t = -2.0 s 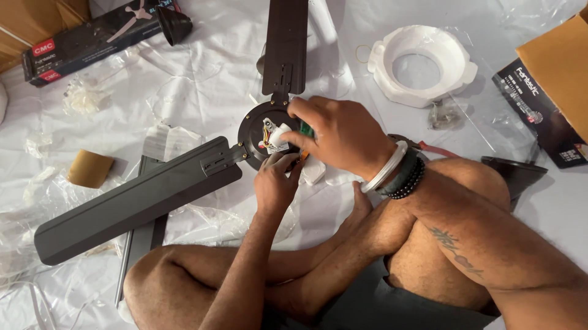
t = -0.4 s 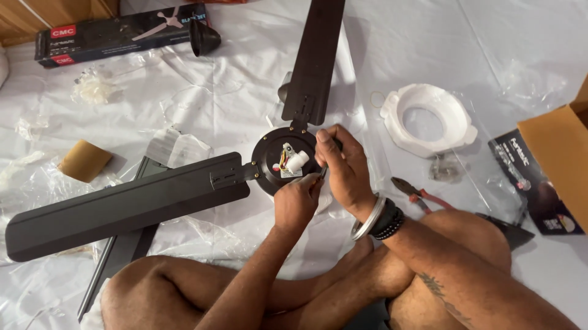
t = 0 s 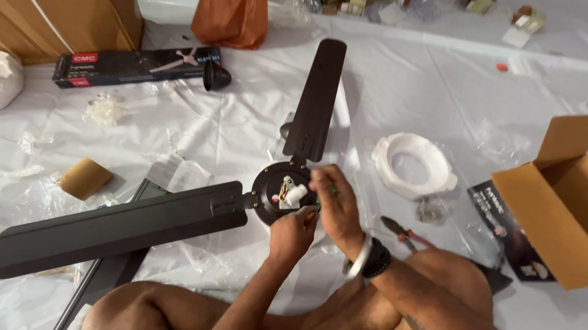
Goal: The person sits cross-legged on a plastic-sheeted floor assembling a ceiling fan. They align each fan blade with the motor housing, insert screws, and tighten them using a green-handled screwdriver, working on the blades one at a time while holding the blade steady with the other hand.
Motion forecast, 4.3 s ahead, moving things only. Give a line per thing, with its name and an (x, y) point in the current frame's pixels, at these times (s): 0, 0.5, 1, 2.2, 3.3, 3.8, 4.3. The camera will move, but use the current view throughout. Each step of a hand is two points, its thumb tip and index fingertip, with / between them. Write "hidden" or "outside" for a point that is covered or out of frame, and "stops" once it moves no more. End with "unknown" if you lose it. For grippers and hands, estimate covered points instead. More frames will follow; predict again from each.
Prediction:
green-handled screwdriver: (329, 192) (330, 186) (317, 187) hidden hidden hidden (325, 191)
ceiling fan motor with two blades: (285, 192) (296, 190) (303, 176) (303, 176) (303, 176) (303, 176) (288, 191)
left hand: (315, 217)/(314, 210) (311, 219)/(308, 212) (340, 199)/(329, 204) (333, 184)/(330, 190) (335, 187)/(321, 188) (330, 196)/(317, 184) (313, 212)/(312, 207)
right hand: (313, 180)/(309, 190) (318, 184)/(324, 177) (302, 183)/(309, 172) (311, 186)/(315, 173) (317, 191)/(326, 173) (315, 193)/(318, 173) (326, 196)/(321, 175)

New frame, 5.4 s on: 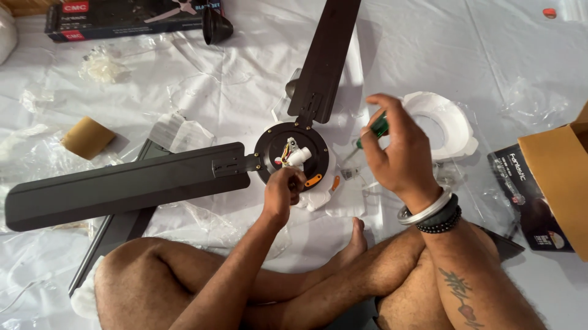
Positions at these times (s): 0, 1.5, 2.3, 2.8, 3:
green-handled screwdriver: (369, 136) (334, 234) stops
single dark fan blade: (124, 225) (124, 225) (130, 237) (137, 225) (137, 225)
left hand: (292, 171)/(300, 180) (269, 177)/(259, 182) (114, 289)/(75, 292) (75, 289)/(53, 288) (104, 275)/(81, 274)
right hand: (365, 128)/(370, 99) (322, 180)/(331, 164) (322, 189)/(339, 172) (320, 194)/(334, 173) (319, 192)/(332, 173)

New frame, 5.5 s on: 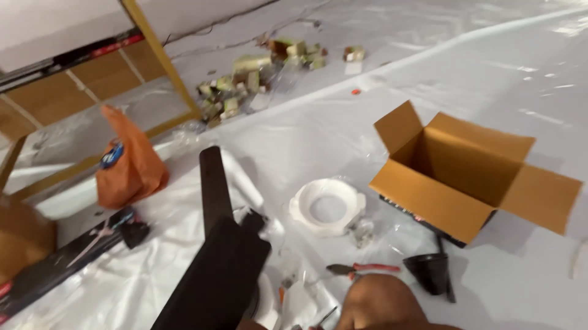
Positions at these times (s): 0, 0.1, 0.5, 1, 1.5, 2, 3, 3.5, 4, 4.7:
single dark fan blade: hidden hidden (268, 228) (290, 252) (332, 267) (330, 279) (344, 289) (344, 289) (344, 289) (351, 285)
ceiling fan motor with two blades: hidden hidden (223, 290) (223, 290) (202, 319) (199, 317) (226, 309) stops

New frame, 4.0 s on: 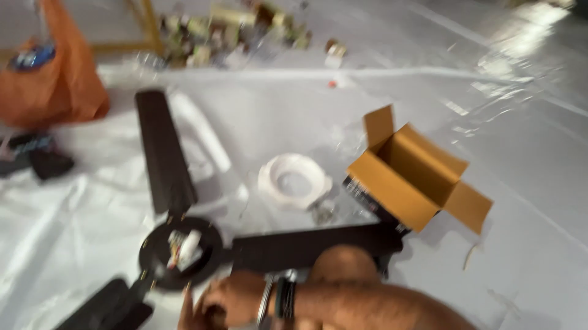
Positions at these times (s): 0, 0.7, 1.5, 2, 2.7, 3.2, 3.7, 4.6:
small brass screw: hidden (238, 226) (232, 238) (226, 242) (225, 244) (225, 241) (224, 244) (224, 247)
left hand: (190, 285)/(221, 283) (251, 259)/(260, 274) (251, 260)/(264, 282) stops
right hand: (215, 312)/(207, 305) (238, 224)/(238, 226) (232, 238)/(231, 234) (229, 244)/(227, 240) (228, 245)/(225, 242) (228, 242)/(224, 237) (227, 245)/(225, 240) (224, 247)/(226, 242)

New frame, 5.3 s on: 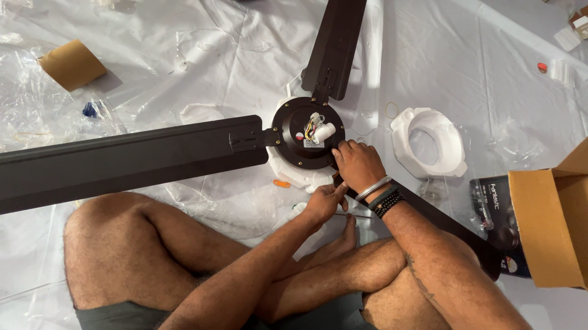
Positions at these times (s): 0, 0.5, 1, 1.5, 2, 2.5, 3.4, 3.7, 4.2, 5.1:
single dark fan blade: (423, 213) (421, 211) (420, 211) (420, 215) (420, 215) (416, 211) (417, 211) (416, 210) (395, 196) (393, 207)
small brass screw: hidden hidden hidden (329, 154) (323, 154) hidden hidden hidden (315, 180) (315, 180)
left hand: (346, 182)/(344, 204) (346, 182)/(344, 202) (346, 182)/(344, 202) (349, 185)/(344, 208) (351, 187)/(346, 208) (350, 190)/(349, 207) (353, 190)/(344, 213) (353, 191)/(344, 213) (341, 207)/(339, 205) (343, 199)/(334, 210)
right hand: (334, 151)/(342, 153) (333, 152)/(341, 151) (336, 153)/(335, 151) (336, 155)/(338, 151) (337, 154)/(339, 151) (334, 151)/(344, 152) (334, 149)/(347, 155) (333, 154)/(344, 155) (328, 219)/(334, 220) (321, 235)/(322, 229)

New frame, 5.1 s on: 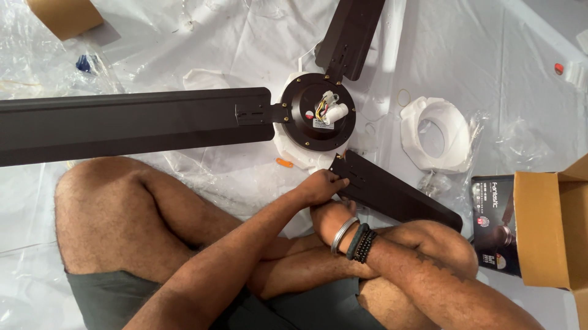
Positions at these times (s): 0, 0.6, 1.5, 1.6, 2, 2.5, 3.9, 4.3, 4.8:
green-handled screwdriver: hidden hidden (385, 141) (384, 141) (384, 142) (384, 143) (388, 158) (383, 156) (386, 153)
single dark fan blade: (397, 195) (396, 192) (385, 196) stops
white foam wrapping sheet: hidden (288, 242) (290, 229) stops
left hand: (347, 182)/(336, 192) (342, 170)/(338, 181) stops
right hand: (319, 215)/(321, 210) (314, 224)/(301, 210) (379, 135)/(407, 115) (379, 135)/(406, 116) (379, 137)/(404, 117) (378, 138)/(404, 117) (397, 151)/(414, 138) (395, 147)/(409, 130) (393, 146)/(409, 130)

